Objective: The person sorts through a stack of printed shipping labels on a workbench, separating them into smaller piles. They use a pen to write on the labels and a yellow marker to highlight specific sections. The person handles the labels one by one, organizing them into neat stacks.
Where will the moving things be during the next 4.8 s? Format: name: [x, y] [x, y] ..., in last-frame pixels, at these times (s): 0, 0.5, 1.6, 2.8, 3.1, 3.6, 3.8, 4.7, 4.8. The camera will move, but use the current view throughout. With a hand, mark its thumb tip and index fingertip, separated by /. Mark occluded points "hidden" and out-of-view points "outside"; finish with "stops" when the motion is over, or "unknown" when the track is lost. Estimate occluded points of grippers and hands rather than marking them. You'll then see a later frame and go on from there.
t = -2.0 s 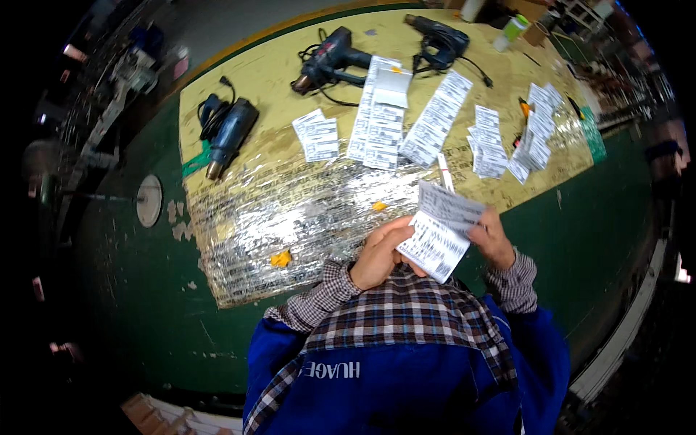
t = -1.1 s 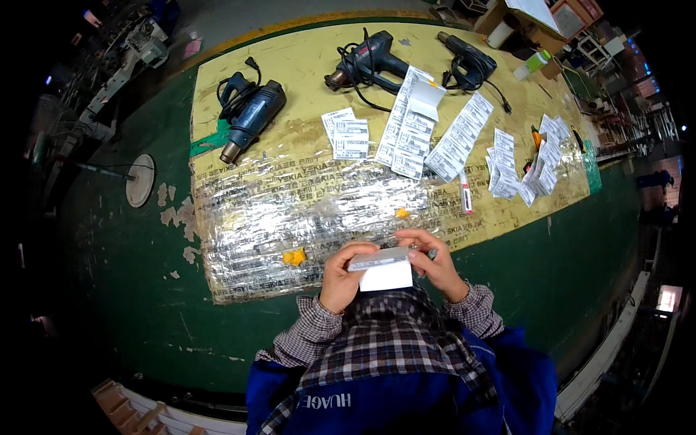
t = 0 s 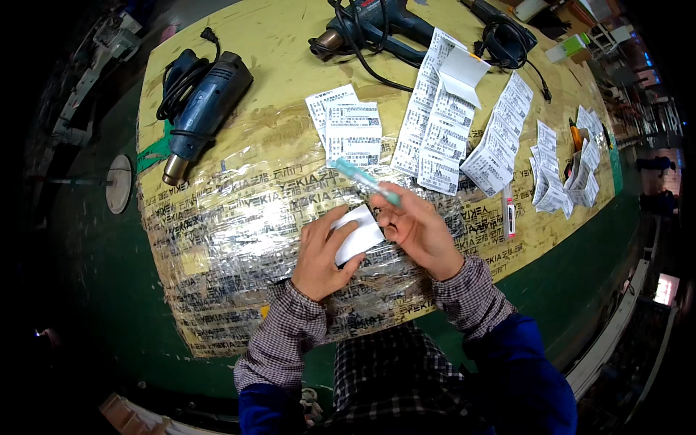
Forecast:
short folded strip of printed labels: [358, 233] [359, 233] [344, 229] [321, 238] [341, 230] [341, 232] [339, 229] stops
teal pen: [365, 182] [421, 176] [436, 218] [410, 260] [381, 225] [387, 205] [413, 232] [395, 243] [394, 245]
left hand: [361, 256]/[354, 222] [362, 259]/[344, 211] [308, 216]/[305, 199] [278, 210]/[287, 208] [307, 216]/[317, 211] [334, 234]/[319, 198] [336, 232]/[313, 192] stops
right hand: [405, 195]/[380, 184] [405, 199]/[396, 181] [454, 221]/[409, 208] [373, 269]/[353, 261] [352, 231]/[355, 224] [354, 234]/[375, 176] [359, 239]/[372, 196] [365, 246]/[357, 232] [358, 249]/[355, 232]

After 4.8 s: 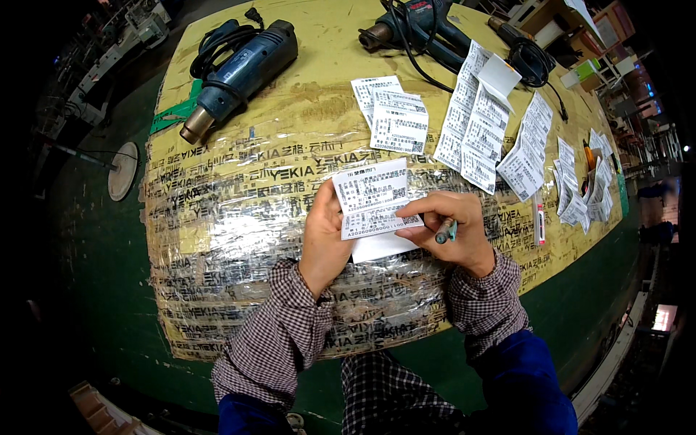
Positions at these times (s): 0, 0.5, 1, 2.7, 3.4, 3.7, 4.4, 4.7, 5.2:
short folded strip of printed labels: [378, 210] [379, 210] [379, 209] [379, 208] [379, 208] [384, 224] [360, 227] stops
teal pen: [446, 229] [446, 230] [446, 229] [442, 228] [441, 228] [490, 208] [418, 227] [420, 235] [425, 233]
left hand: [371, 215]/[354, 173] [376, 219]/[358, 176] [377, 221]/[357, 172] [371, 219]/[356, 175] [373, 216]/[359, 178] [368, 227]/[373, 215] [353, 247]/[355, 214] [360, 254]/[361, 210] unknown
right hand: [402, 235]/[403, 212] [400, 234]/[403, 210] [399, 233]/[402, 209] [399, 231]/[400, 208] [399, 230]/[401, 207] [451, 198]/[443, 172] [377, 234]/[377, 227] [371, 236]/[380, 231] [374, 231]/[385, 228]

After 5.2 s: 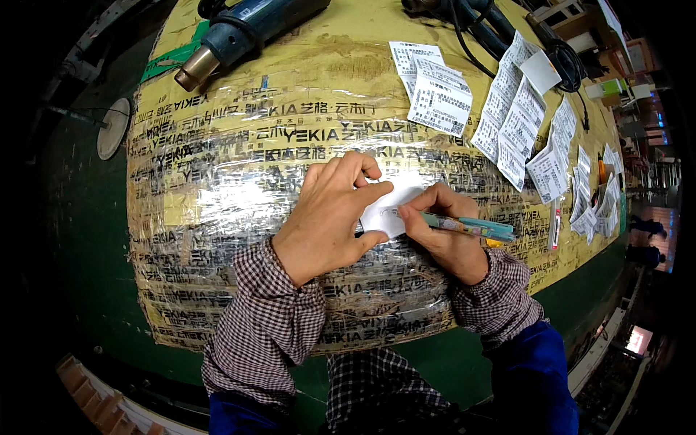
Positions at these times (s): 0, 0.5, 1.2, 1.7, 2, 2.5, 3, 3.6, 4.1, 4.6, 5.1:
teal pen: [457, 225] [462, 225] [462, 223] [470, 223] [472, 223] [477, 222] [468, 225] stops
right hand: [401, 215]/[412, 213] [407, 214]/[419, 215] [408, 212]/[420, 213] [414, 209]/[426, 211] [415, 208]/[427, 212] [420, 204]/[433, 210] [416, 207]/[427, 203] [407, 207]/[426, 211] stops

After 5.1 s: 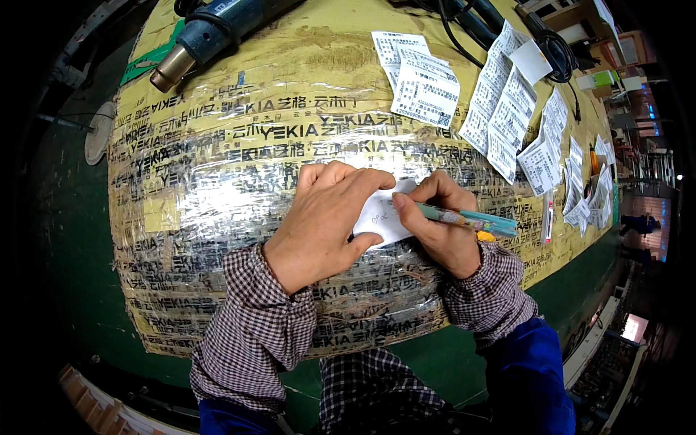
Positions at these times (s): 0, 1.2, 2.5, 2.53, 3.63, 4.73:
short folded strip of printed labels: [383, 216] [383, 216] [380, 180] [373, 163] [319, 107] [345, 115]
teal pen: [457, 217] [455, 222] [520, 213] [526, 215] [563, 204] [568, 271]
long strip of printed labels with yellow mark: [544, 142] [544, 142] [544, 142] [544, 142] [544, 142] [536, 202]
left hand: [379, 241]/[392, 185] [379, 243]/[392, 187] [360, 208]/[362, 164] [353, 195]/[352, 155] [295, 149]/[290, 120] [466, 229]/[479, 176]
right hand: [395, 204]/[414, 206] [395, 207]/[416, 210] [495, 158]/[481, 149] [507, 158]/[487, 147] [563, 177]/[570, 180] [561, 237]/[571, 221]

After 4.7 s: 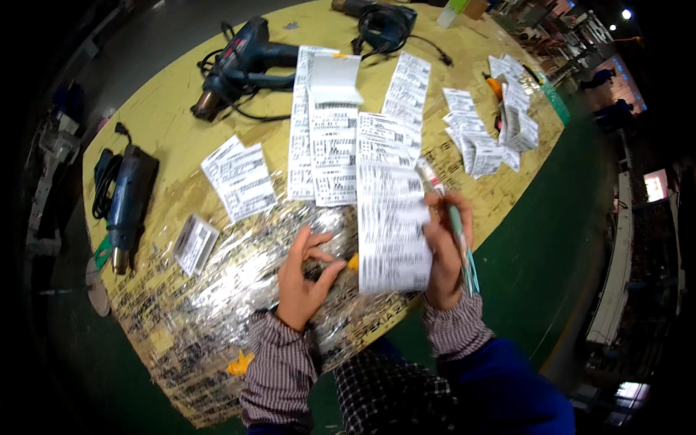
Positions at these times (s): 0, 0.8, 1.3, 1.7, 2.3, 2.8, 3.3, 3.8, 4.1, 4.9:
teal pen: [462, 248] [409, 232] [408, 251] [396, 273] [372, 290] [381, 255] [395, 258] [384, 282] [390, 301] [385, 293]
long strip of printed labels with yellow mark: [391, 203] [340, 218] [344, 231] [353, 269] [328, 277] [334, 246] [333, 251] [335, 250] [338, 267] [337, 267]
left hand: [338, 264]/[313, 225] [340, 267]/[329, 265] [334, 258]/[320, 230] [316, 246]/[312, 226] [308, 244]/[315, 252] [327, 260]/[319, 257] [321, 251]/[303, 218] [321, 272]/[313, 265] [322, 287]/[318, 271] [320, 293]/[321, 275]
right hand: [430, 223]/[444, 196] [371, 224]/[385, 192] [362, 243]/[367, 209] [346, 253]/[349, 230] [341, 296]/[337, 276] [336, 240]/[352, 211] [349, 245]/[351, 235] [349, 259]/[349, 244] [362, 295]/[360, 292] [358, 290]/[357, 277]

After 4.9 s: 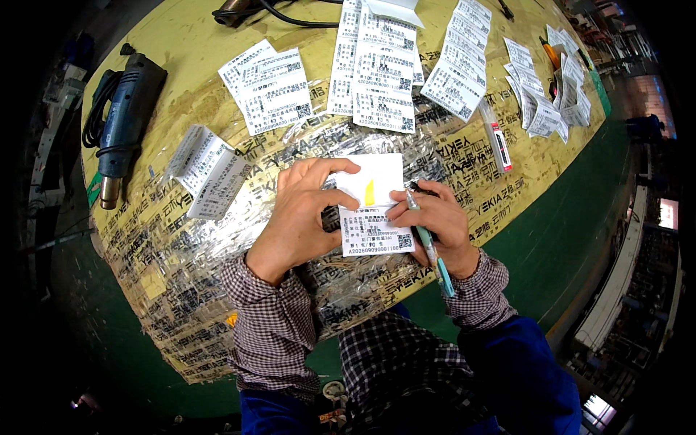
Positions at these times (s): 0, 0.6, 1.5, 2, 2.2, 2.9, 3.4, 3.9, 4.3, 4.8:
teal pen: [428, 244] [428, 242] [442, 223] [429, 202] [425, 206] [428, 207] [435, 211] [436, 209] [437, 212] [448, 210]
long strip of printed labels with yellow mark: [373, 204] [374, 204] [373, 182] [368, 179] stops
left hand: [348, 234]/[354, 212] [350, 235]/[354, 212] [358, 218]/[350, 202] [358, 205]/[350, 155] [359, 209]/[353, 158] [359, 201]/[354, 157] stops
right hand: [397, 235]/[398, 220] [396, 230]/[397, 217] [402, 214]/[407, 192] [379, 192]/[389, 187] [373, 194]/[384, 190] [377, 191]/[390, 192] [381, 189]/[395, 190] [381, 187]/[395, 190] [384, 187]/[399, 192] [393, 184]/[407, 190]

